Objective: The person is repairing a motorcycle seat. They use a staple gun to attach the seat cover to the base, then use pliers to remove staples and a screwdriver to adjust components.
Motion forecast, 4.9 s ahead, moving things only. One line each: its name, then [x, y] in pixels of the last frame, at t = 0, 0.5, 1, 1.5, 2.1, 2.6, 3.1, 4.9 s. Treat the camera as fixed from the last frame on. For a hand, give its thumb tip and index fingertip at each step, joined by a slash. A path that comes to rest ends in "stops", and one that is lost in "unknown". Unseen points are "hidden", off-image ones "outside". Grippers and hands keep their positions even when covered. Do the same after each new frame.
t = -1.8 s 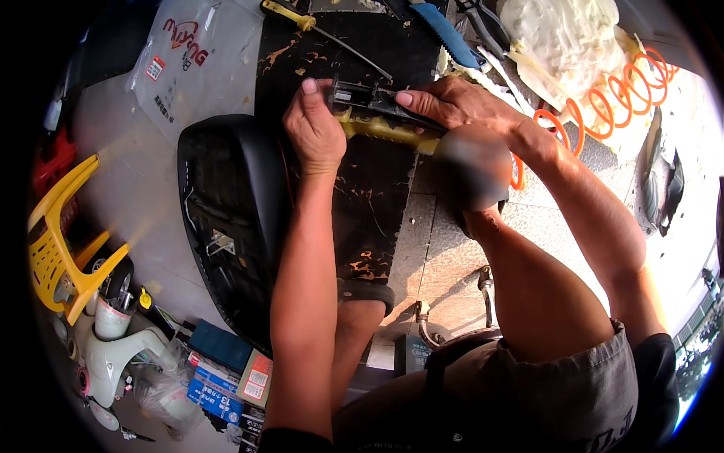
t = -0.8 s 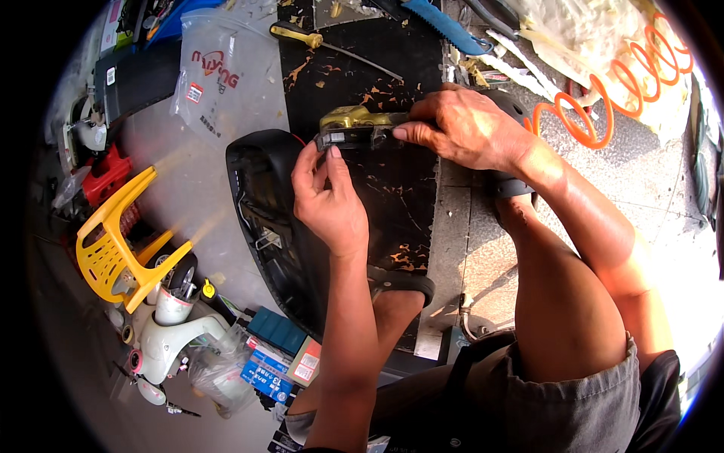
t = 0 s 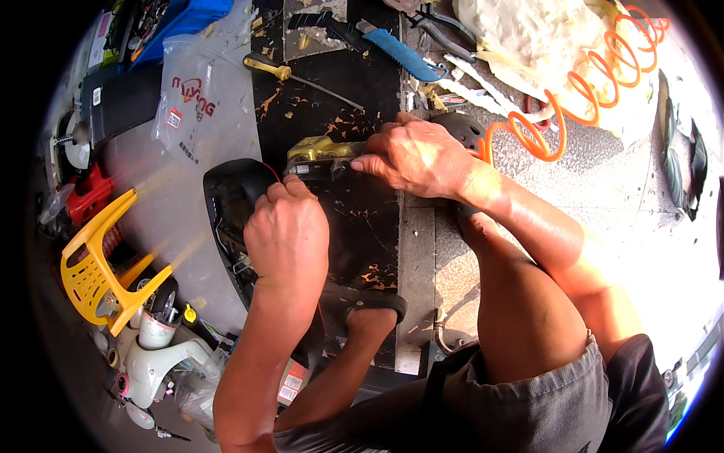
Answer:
yellow pneumatic staple gun: [330, 156] [332, 156] [335, 155] [362, 155] [358, 160] [306, 174] [362, 162] [358, 158]
yellow and black screwdriver: [292, 77] [292, 77] [292, 77] [292, 77] [255, 49] [328, 135] [288, 237] [300, 193]
black-handled pliers: [436, 25] [436, 25] [436, 25] [423, 8] [373, 15] [373, 15] [373, 15] hidden
left hand: [298, 197]/[290, 190] [288, 179]/[291, 184] [306, 190]/[291, 186] [306, 165]/[300, 152] [319, 178]/[285, 161] [321, 177]/[281, 157] [303, 177]/[305, 170] [333, 162]/[318, 151]
right hand: [357, 165]/[371, 158] [358, 168]/[375, 159] [359, 162]/[379, 155] [435, 24]/[432, 3] [304, 98]/[310, 92] [305, 182]/[292, 174] [354, 80]/[342, 53] unknown

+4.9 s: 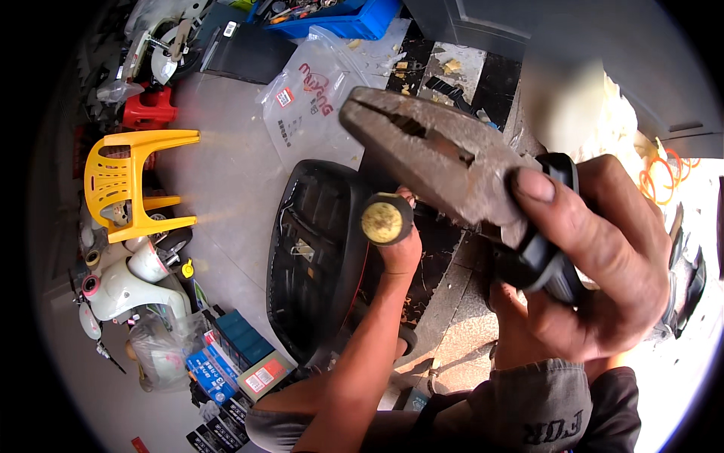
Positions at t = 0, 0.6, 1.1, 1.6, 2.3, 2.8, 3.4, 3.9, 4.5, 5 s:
yellow pneumatic staple gun: [436, 211] [480, 228] [451, 214] [420, 199] [422, 207] [454, 186] [466, 138] [457, 111] [431, 196] [408, 187]
yellow and black screwdriver: [388, 217] [359, 212] [332, 208] [344, 187] [308, 235] [419, 204] [472, 218] stops
black-handled pliers: [486, 187] [420, 223] [457, 180] [489, 144] [527, 161] stops
left hand: [417, 206]/[407, 193] [394, 204]/[395, 195] [397, 201]/[398, 198] [398, 201]/[399, 191] [384, 248]/[393, 238] [427, 254]/[420, 254] [396, 196]/[426, 173] [399, 174]/[431, 150] [406, 229]/[388, 209] [393, 201]/[382, 185]
right hand: [524, 296]/[515, 189] [469, 287]/[391, 204] [508, 237]/[486, 173] [507, 247]/[497, 158] [450, 233]/[446, 204] [480, 226]/[481, 209] [514, 226]/[500, 202] [524, 205]/[506, 175] [466, 232]/[473, 215] [439, 210]/[448, 201]

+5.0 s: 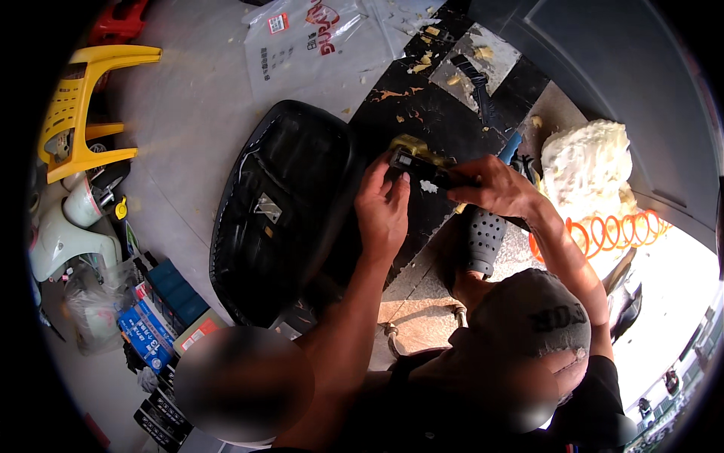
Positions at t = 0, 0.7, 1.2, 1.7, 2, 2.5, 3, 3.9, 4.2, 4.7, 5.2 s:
yellow pneumatic staple gun: [424, 164] [425, 141] [426, 140] [421, 131] [422, 143] [417, 144] [449, 155] [459, 155] [459, 156] [444, 148] [443, 142]
strip of metal staples: hidden hidden hidden hidden hidden hidden [462, 113] [445, 152] [443, 150] [430, 146] [429, 142]
left hand: [406, 174]/[395, 152] [406, 132]/[389, 127] [405, 135]/[393, 127] [382, 112]/[366, 109] outside outside [436, 114]/[447, 97] [429, 154]/[435, 140] [433, 154]/[437, 139] [412, 138]/[400, 116] [411, 150]/[416, 139]
right hand: [453, 197]/[457, 189] [446, 167]/[451, 162] [447, 163]/[454, 162] [453, 165]/[447, 141] [461, 178]/[452, 143] [456, 178]/[449, 138] [473, 182]/[470, 145] [483, 183]/[486, 152] [484, 183]/[486, 152] [485, 184]/[487, 152] [464, 166]/[462, 156]

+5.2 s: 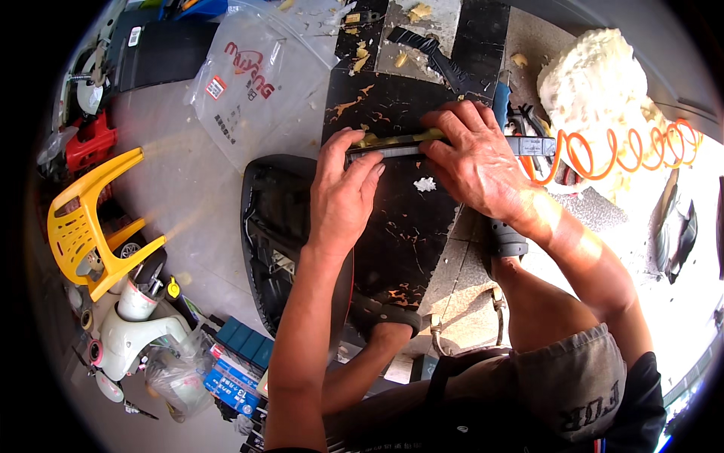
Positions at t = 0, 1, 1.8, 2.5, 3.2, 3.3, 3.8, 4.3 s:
yellow pneumatic staple gun: [407, 145] [396, 147] [411, 145] [431, 124] [458, 148] [457, 150] [451, 144] [440, 154]
left hand: [378, 168]/[377, 154] [406, 168]/[344, 141] [348, 132]/[334, 126] [300, 128]/[330, 86] [339, 120]/[375, 98] [348, 113]/[377, 97] [394, 93]/[407, 96] [374, 85]/[392, 89]
right hand: [442, 162]/[435, 150] [484, 162]/[476, 124] [439, 167]/[440, 140] [437, 162]/[434, 129] [439, 181]/[466, 124] [435, 199]/[465, 143] [427, 200]/[431, 168] [458, 134]/[447, 145]

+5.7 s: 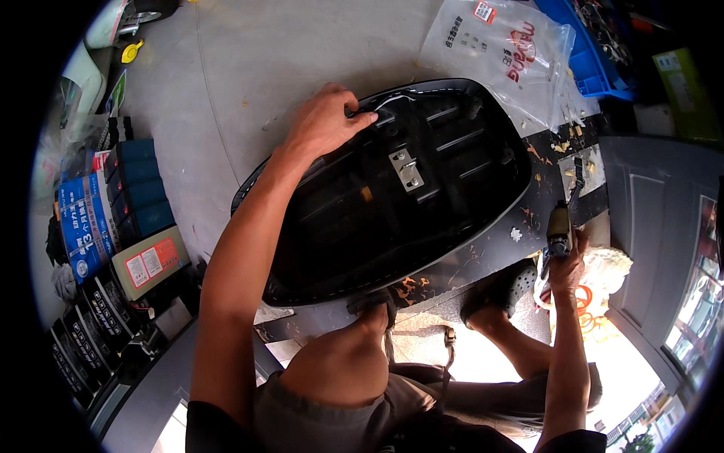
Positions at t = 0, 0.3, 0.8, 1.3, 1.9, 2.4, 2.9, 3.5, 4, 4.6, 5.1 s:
yellow pneumatic staple gun: [559, 231] [543, 222] [526, 212] [541, 224] stops
black motorcycle seat: [385, 193] [394, 196] [396, 192] [392, 196] [425, 181] [435, 187] [433, 190] [442, 192] [436, 196] [447, 200] [413, 198]
black strip of seat cover: hidden hidden [385, 188] [385, 188] [385, 188] [442, 178] [448, 196] [518, 170] [412, 211] [443, 188] [394, 168]
left hand: [365, 116]/[348, 108] [370, 123]/[355, 115] [337, 151]/[342, 98] [337, 155]/[337, 101] [384, 209]/[364, 192] [372, 179]/[349, 195] [368, 182]/[354, 198] [452, 191]/[448, 179] [374, 199]/[368, 186] [368, 212]/[367, 201] [347, 201]/[344, 201]
right hand: [558, 245]/[572, 222] [544, 244]/[561, 216] [515, 230]/[540, 206] [482, 207]/[515, 200] [475, 89]/[485, 63] [387, 200]/[391, 196] [540, 189]/[538, 191] [606, 177]/[600, 176] [447, 220]/[453, 209] [497, 259]/[527, 240] [535, 303]/[533, 302]

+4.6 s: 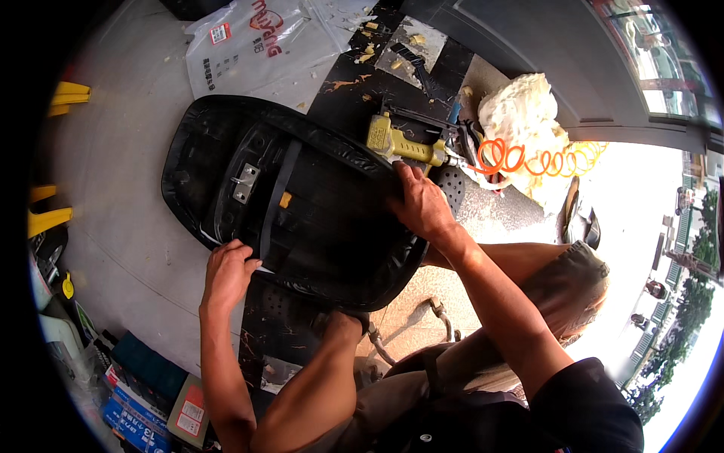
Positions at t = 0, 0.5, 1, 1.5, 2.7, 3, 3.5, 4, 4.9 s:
black motorcycle seat: [294, 202] [288, 219] [294, 217] [286, 216] stops
black strip of seat cover: [278, 198] [245, 217] [260, 216] [251, 227] [236, 227] [235, 229] [235, 228] [203, 232] hidden
red-handled scissors: hidden hidden hidden hidden [295, 279] [292, 277] [289, 278] [298, 280] [359, 196]
left hand: [255, 264]/[248, 257] [244, 267]/[242, 269] [249, 264]/[248, 262] [253, 276]/[251, 271] [253, 259]/[254, 255] [253, 258]/[252, 253] [255, 257]/[254, 251] [217, 249]/[220, 242] [267, 174]/[249, 172]
right hand: [386, 201]/[400, 160] [488, 194]/[486, 194] [489, 177]/[503, 159] [509, 168]/[510, 166] [306, 297]/[290, 259] [298, 297]/[287, 258] [294, 295]/[280, 256] [307, 293]/[301, 260] [344, 205]/[360, 189]

